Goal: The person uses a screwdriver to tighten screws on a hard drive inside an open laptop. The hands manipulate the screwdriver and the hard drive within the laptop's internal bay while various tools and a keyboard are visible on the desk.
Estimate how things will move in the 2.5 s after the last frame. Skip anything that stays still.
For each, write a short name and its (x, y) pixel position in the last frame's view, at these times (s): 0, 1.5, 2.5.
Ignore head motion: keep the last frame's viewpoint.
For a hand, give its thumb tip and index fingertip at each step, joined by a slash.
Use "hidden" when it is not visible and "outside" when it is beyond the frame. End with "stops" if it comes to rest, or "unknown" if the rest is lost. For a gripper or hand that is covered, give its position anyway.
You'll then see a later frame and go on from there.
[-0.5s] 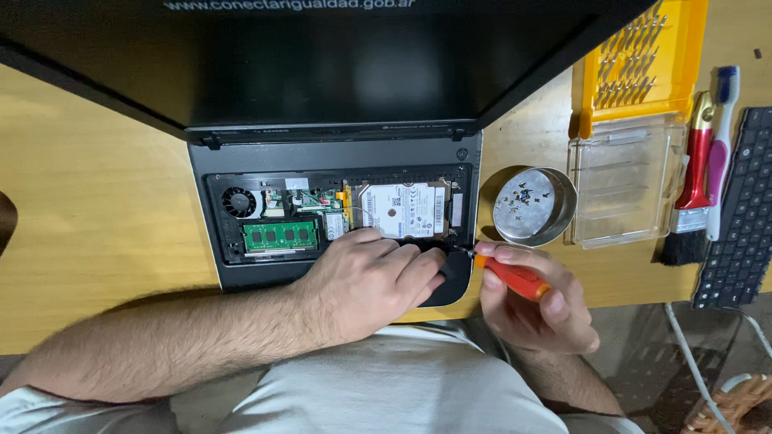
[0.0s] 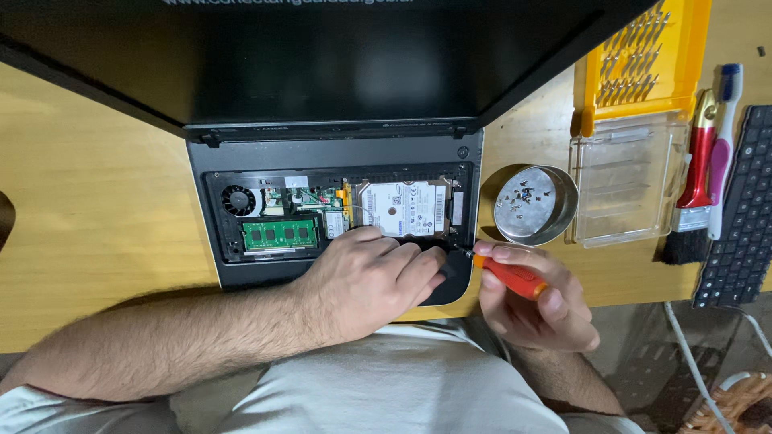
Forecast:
red and orange screwdriver: (509, 275) (505, 281) (482, 276)
left hand: (437, 269)/(430, 264) (438, 272)/(430, 264) (471, 289)/(477, 240)
right hand: (485, 285)/(537, 297) (482, 284)/(532, 306) (521, 313)/(492, 294)

